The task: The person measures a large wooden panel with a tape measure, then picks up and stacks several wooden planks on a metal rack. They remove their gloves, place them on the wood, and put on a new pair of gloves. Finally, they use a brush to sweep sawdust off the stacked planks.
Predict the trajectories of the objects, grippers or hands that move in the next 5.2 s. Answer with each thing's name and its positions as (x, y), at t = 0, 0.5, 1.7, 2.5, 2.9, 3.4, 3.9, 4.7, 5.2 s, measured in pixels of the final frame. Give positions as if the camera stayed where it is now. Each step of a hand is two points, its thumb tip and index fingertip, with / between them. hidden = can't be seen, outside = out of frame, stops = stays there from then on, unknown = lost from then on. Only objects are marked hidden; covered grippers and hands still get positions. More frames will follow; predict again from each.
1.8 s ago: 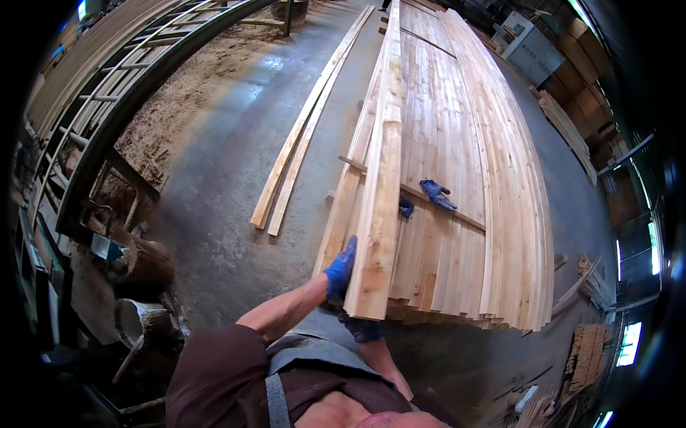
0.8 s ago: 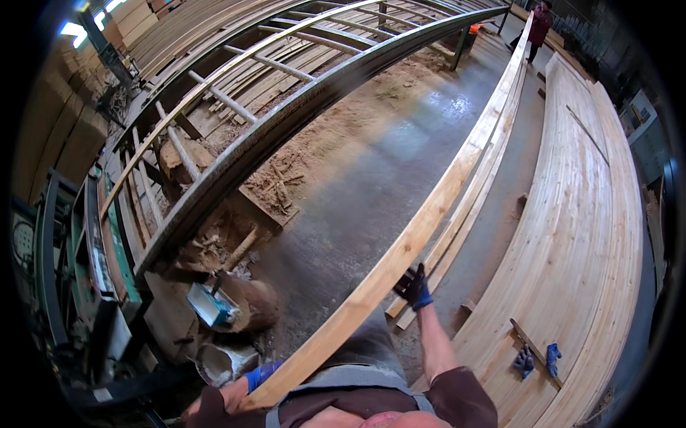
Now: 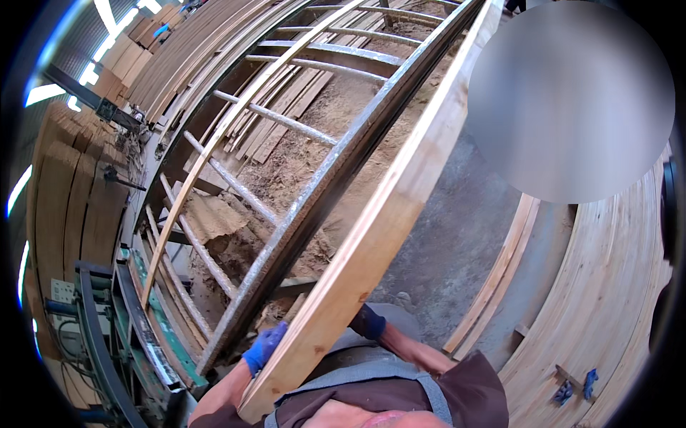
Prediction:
bundle of long wooden planks: (402, 193) (321, 167) (233, 223) (232, 226) (243, 202) (284, 135) (298, 136) (248, 202) (228, 224)
left hand: (285, 326)/(293, 337) (213, 288)/(220, 301) (254, 246)/(249, 256) (256, 272)/(232, 260) (248, 269)/(221, 253) (241, 272)/(215, 252) (251, 284)/(227, 259) (253, 276)/(234, 258) (257, 270)/(234, 255)
right hand: (338, 312)/(329, 303) (254, 263)/(247, 269) (237, 181)/(234, 177) (233, 199)/(219, 188) (272, 215)/(243, 204) (258, 209)/(243, 203) (270, 217)/(260, 210) (273, 229)/(259, 219) (244, 211)/(219, 203)

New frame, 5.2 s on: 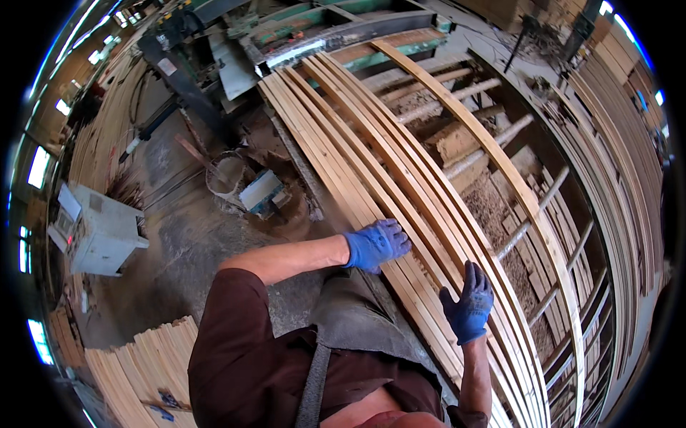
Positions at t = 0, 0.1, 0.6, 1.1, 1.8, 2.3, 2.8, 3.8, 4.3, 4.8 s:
bundle of long wooden planks: (445, 257) (446, 255) (433, 246) (438, 257) (431, 252) (458, 284) (497, 377) (435, 295) (440, 292) (427, 274)
left hand: (380, 270)/(407, 243) (388, 271)/(410, 242) (403, 239)/(410, 213) (414, 225)/(416, 200) (425, 253)/(404, 238) (435, 290)/(434, 278) (431, 229)/(443, 218) (451, 269)/(460, 245) (457, 250)/(469, 219) (381, 288)/(407, 250)
right hand: (448, 289)/(473, 262) (437, 288)/(456, 260) (433, 286)/(447, 267) (435, 260)/(441, 263) (443, 255)/(448, 256) (493, 247)/(498, 243) (478, 291)/(473, 305) (489, 314)/(481, 314) (492, 295)/(497, 284) (492, 306)/(488, 314)

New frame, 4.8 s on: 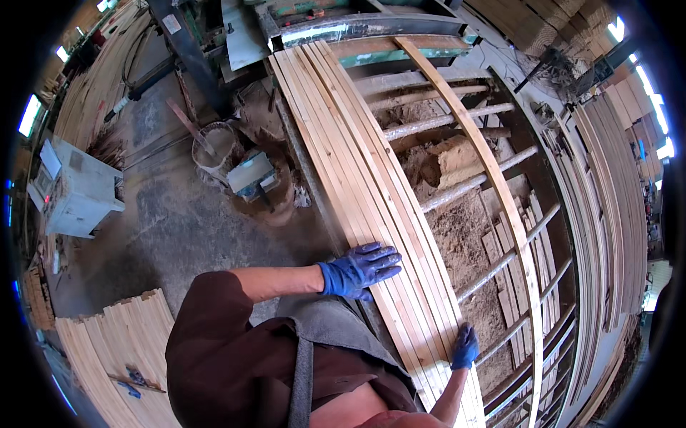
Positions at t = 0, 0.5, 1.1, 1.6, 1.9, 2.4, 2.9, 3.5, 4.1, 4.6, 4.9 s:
bundle of long wooden planks: (413, 289) (421, 272) outside stops
left hand: (368, 299)/(401, 267) (382, 357)/(404, 332) (94, 349)/(86, 320) (47, 221)/(55, 216) (111, 277)/(113, 277) (100, 293)/(106, 294) (96, 299)/(101, 297) (84, 324)/(87, 323) (86, 330)/(93, 326) (83, 331)/(89, 329) (87, 339)/(92, 336)
right hand: (467, 326)/(461, 332) (465, 296)/(467, 292) (336, 254)/(340, 249) (205, 204)/(209, 205) (132, 207)/(133, 209) (118, 224)/(122, 224) (82, 272)/(84, 271) (82, 319)/(82, 314) (85, 318)/(85, 314) (83, 319)/(90, 316) (86, 328)/(92, 325)

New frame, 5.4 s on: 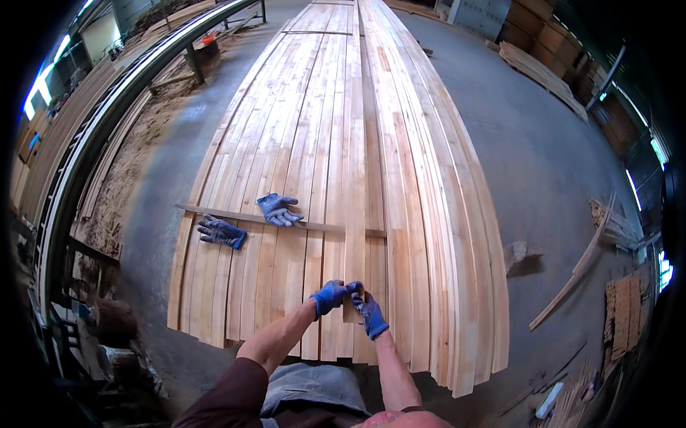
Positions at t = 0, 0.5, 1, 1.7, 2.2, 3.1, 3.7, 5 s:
bundle of long wooden planks: (107, 91) (107, 91) (107, 91) (107, 91) (107, 91) (107, 91) (107, 91) (52, 244)
long wooden plank: (355, 150) (361, 149) (211, 169) (125, 165) (98, 177) (75, 187) (51, 196) hidden
left hand: (360, 284)/(353, 294) (257, 322)/(265, 324) (179, 357)/(188, 358) (128, 344)/(133, 344) (96, 250)/(109, 257) (55, 273)/(61, 279) (38, 240)/(42, 247) (48, 253)/(45, 249)
right hand: (354, 295)/(358, 290) (390, 282)/(393, 281) (244, 284)/(250, 282) (151, 269)/(162, 274) (102, 276)/(107, 278) (92, 173)/(89, 178) (56, 187)/(55, 196) (43, 219)/(47, 224)

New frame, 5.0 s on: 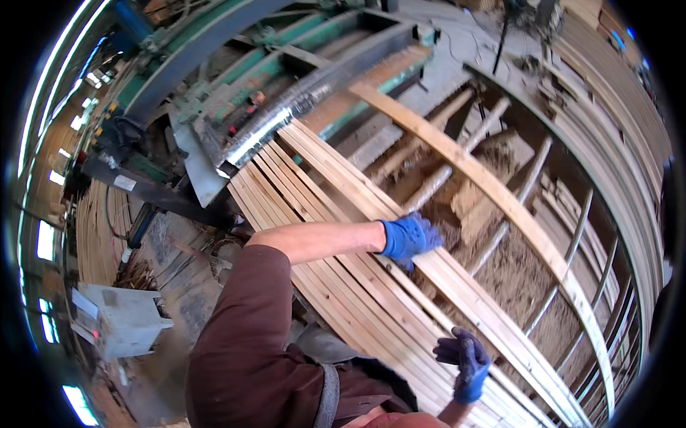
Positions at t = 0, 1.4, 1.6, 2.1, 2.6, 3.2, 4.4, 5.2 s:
bundle of long wooden planks: (413, 305) (495, 400) (508, 401) (512, 391) (463, 366) (512, 412) (444, 352) (445, 313)
left hand: (407, 266)/(440, 235) (442, 269)/(432, 266) (443, 270)/(432, 264) (440, 261)/(431, 258) (454, 274)/(436, 268) (468, 245)/(451, 232) (437, 304)/(443, 276) (391, 363)/(395, 331)
right hand: (480, 334)/(467, 324) (490, 309)/(482, 322) (490, 305)/(483, 320) (487, 300)/(485, 302) (476, 329)/(476, 323) (491, 314)/(508, 303) (487, 311)/(487, 307) (501, 297)/(509, 292)

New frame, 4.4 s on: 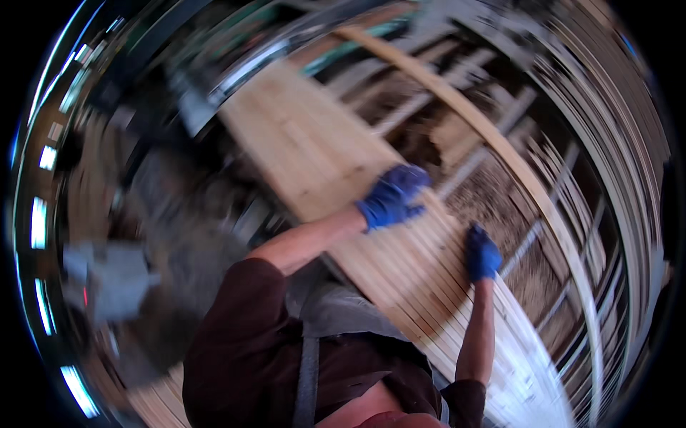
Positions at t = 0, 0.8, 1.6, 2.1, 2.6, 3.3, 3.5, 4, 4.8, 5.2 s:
bundle of long wooden planks: (429, 273) (428, 232) (375, 184) (375, 184) (375, 184) (375, 184) (375, 184) (363, 176) (363, 171) (353, 187)
teal glue applicator box with handle: hidden (273, 221) (273, 221) (276, 224) (289, 195) (424, 163) (320, 75) (330, 94) (261, 76) (312, 130)
left hand: (418, 211)/(423, 182) (373, 277)/(376, 238) (292, 299)/(295, 290) (277, 377)/(288, 380) (271, 314)/(282, 315) (258, 218)/(265, 221) (244, 161)/(258, 162) (275, 137)/(282, 132) (269, 132)/(287, 124) (248, 138)/(277, 125)
right hand: (471, 232)/(472, 231) (485, 219)/(494, 218) (302, 201)/(299, 186) (277, 237)/(283, 234) (308, 240)/(307, 227) (436, 192)/(439, 190) (335, 96)/(333, 93) (337, 112)/(341, 118) (269, 94)/(273, 101) (321, 148)/(326, 150)

